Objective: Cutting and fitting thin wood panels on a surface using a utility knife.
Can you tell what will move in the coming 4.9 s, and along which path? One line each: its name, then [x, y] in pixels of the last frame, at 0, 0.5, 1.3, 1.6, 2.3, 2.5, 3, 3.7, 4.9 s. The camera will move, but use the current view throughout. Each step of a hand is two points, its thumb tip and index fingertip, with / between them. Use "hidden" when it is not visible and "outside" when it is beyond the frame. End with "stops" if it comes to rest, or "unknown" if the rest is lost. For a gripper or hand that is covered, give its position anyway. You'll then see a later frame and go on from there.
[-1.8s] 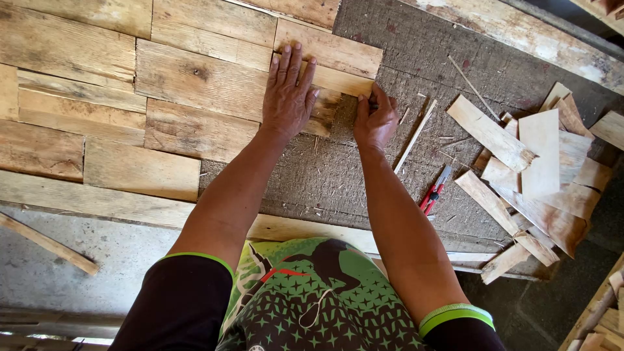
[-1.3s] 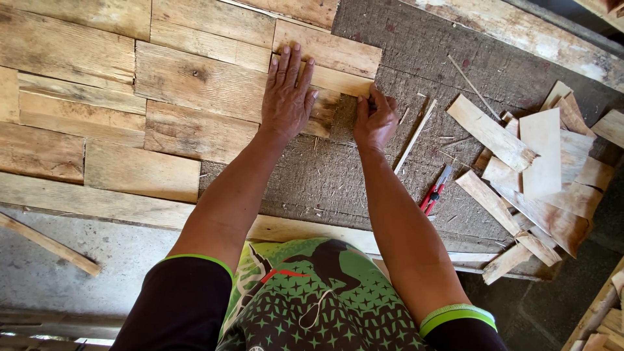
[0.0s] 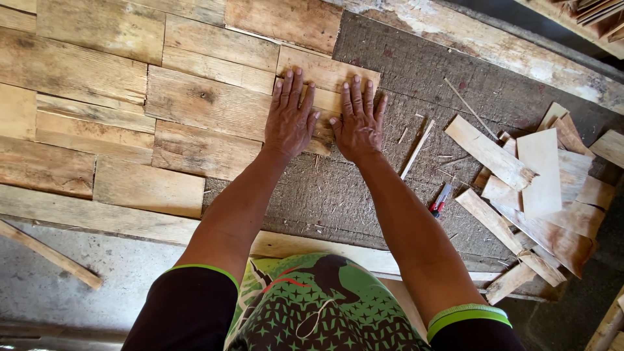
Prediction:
thin wood stick: [417, 149] [417, 149] [417, 149] [424, 153] [480, 223] [501, 243] [509, 239] [518, 234] [518, 234]
pale rectangular wood panel: [540, 173] [540, 173] [540, 173] [540, 173] [540, 173] [540, 173] [540, 173] [524, 172] hidden
short gray-stained wood panel: [572, 175] [572, 175] [572, 175] [572, 175] [572, 175] [572, 175] [572, 175] [553, 170] hidden
left hand: [319, 111]/[311, 80] [319, 109]/[315, 79] [319, 106]/[315, 73] [321, 102]/[312, 65] [321, 100]/[331, 67] [343, 136]/[348, 100] [355, 213]/[344, 187] [343, 219]/[334, 182] [293, 220]/[278, 196]
right hand: [330, 117]/[346, 83] [343, 121]/[379, 101] [352, 135]/[387, 115] [395, 167]/[426, 161] [455, 220]/[459, 219] [475, 236]/[479, 235] [512, 207]/[558, 214] [508, 190]/[534, 192] unknown

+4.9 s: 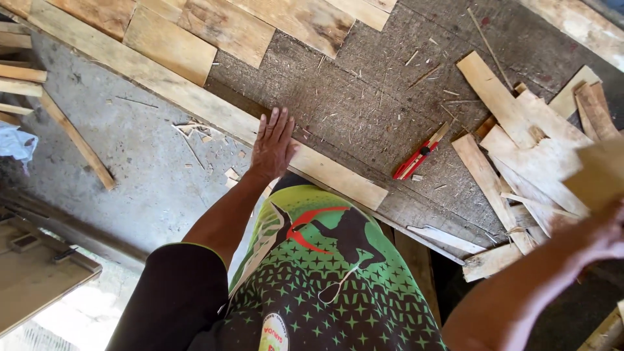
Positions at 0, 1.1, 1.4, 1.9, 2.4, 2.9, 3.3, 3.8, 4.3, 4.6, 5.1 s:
pale rectangular wood panel: hidden [471, 143] [429, 137] [570, 184] [557, 254] [583, 259] outside outside [593, 146] [417, 125] [392, 121]
short gray-stained wood panel: hidden [389, 131] [387, 128] [524, 155] [525, 224] [557, 225] [603, 231] [577, 153] [531, 148] [556, 158] [556, 158]
long wide cracked wood panel: [551, 127] [551, 127] [551, 127] [551, 127] [551, 127] outside [563, 201] [476, 158] [438, 132] [442, 126] [433, 129]
narrow wood slat with broken end: [499, 99] [499, 99] [499, 99] [499, 99] [499, 99] [508, 110] [487, 101] stops
left hand: [299, 146]/[291, 117] [375, 123]/[378, 120] [393, 127]/[395, 122] [428, 150]/[425, 150] [477, 143]/[473, 138] [519, 149]/[522, 154] [475, 177]/[478, 175] [384, 132]/[387, 130] [350, 113]/[349, 103] stops

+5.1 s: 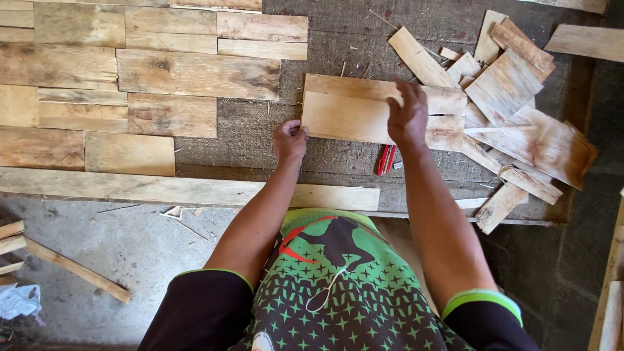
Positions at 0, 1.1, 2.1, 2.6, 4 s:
red utility knife: [387, 158] [443, 185] [402, 105] stops
right hand: [387, 102]/[391, 88] [441, 198]/[451, 199] [389, 117]/[393, 117] [388, 120]/[393, 121] [390, 122]/[395, 124]

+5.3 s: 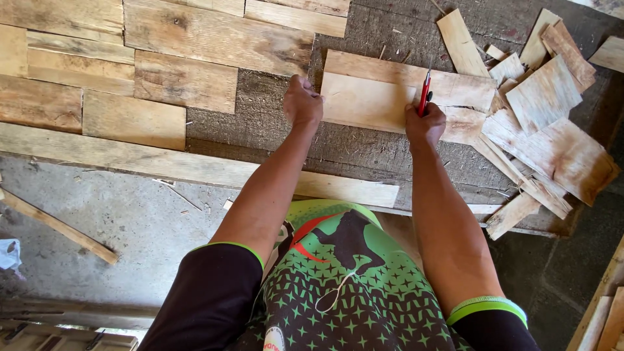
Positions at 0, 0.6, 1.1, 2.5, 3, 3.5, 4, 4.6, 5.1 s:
red utility knife: [425, 96] [425, 94] [423, 92] [436, 110] [414, 118] [410, 114] [408, 132] [419, 107] [411, 113]
left hand: [321, 96]/[308, 84] [321, 98]/[306, 87] [326, 88]/[327, 90] [377, 119]/[388, 105] [380, 120]/[386, 106] [372, 123]/[387, 104] [374, 119]/[388, 102] [373, 121]/[382, 114] [367, 117]/[386, 103]
right hand: [408, 105]/[414, 114] [409, 105]/[414, 112] [408, 106]/[414, 112] [426, 125]/[426, 129] [411, 145]/[423, 119] [406, 149]/[415, 118] [412, 158]/[411, 130] [421, 132]/[425, 112] [417, 137]/[415, 113]

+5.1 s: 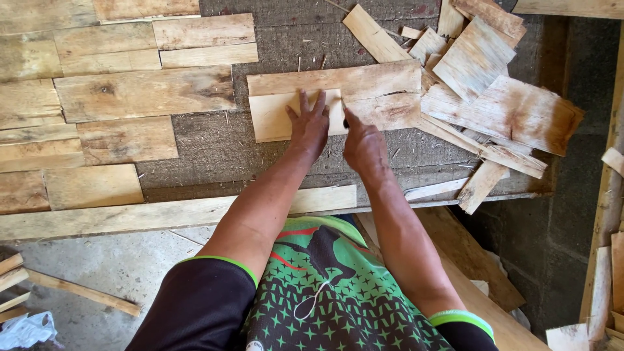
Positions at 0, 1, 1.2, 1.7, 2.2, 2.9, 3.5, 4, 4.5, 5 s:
red utility knife: [344, 112] [347, 135] [347, 135] [344, 137] [343, 138] [338, 139] [342, 139] [356, 136] [344, 137] [343, 138]
pale rectangular wood panel: [295, 115] [290, 124] [291, 117] [306, 115] [317, 108] stops
left hand: [310, 126]/[326, 108] [303, 127]/[319, 114] [301, 130]/[324, 129] [321, 162]/[301, 111] [315, 151]/[327, 118] [323, 154]/[329, 116] [326, 156]/[331, 115] [316, 149]/[329, 114] [320, 150]/[330, 114] [323, 152]/[334, 118]
right hand: [356, 133]/[349, 111] [361, 153]/[352, 134] [360, 153]/[352, 133] [357, 158]/[350, 139] [354, 160]/[347, 138] [344, 163]/[344, 137] [346, 166]/[347, 137] [363, 155]/[361, 134] [357, 163]/[353, 142] [353, 166]/[347, 137]

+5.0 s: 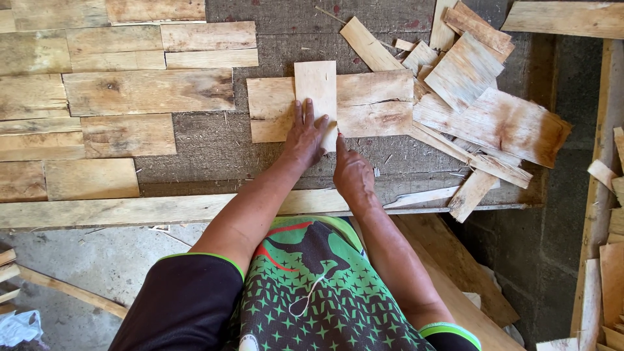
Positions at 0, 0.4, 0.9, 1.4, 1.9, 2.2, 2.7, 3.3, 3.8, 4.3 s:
red utility knife: [339, 135] [339, 134] [338, 134] [338, 133] [337, 132] [337, 132] [339, 134] [339, 134] [339, 136] [341, 102]
left hand: [320, 150]/[332, 116] [316, 146]/[333, 116] [321, 153]/[331, 115] [302, 126]/[295, 104] [302, 124]/[289, 116] [302, 125]/[290, 117] [305, 126]/[290, 119] [303, 121]/[292, 102] [300, 122]/[327, 100] [314, 144]/[326, 96]
right hand: [348, 162]/[344, 134] [350, 160]/[345, 133] [348, 161]/[343, 135] [349, 159]/[343, 135] [348, 158]/[341, 136] [350, 159]/[343, 137] [349, 158]/[343, 137] [351, 158]/[344, 135] [350, 160]/[344, 138] [350, 124]/[349, 104]

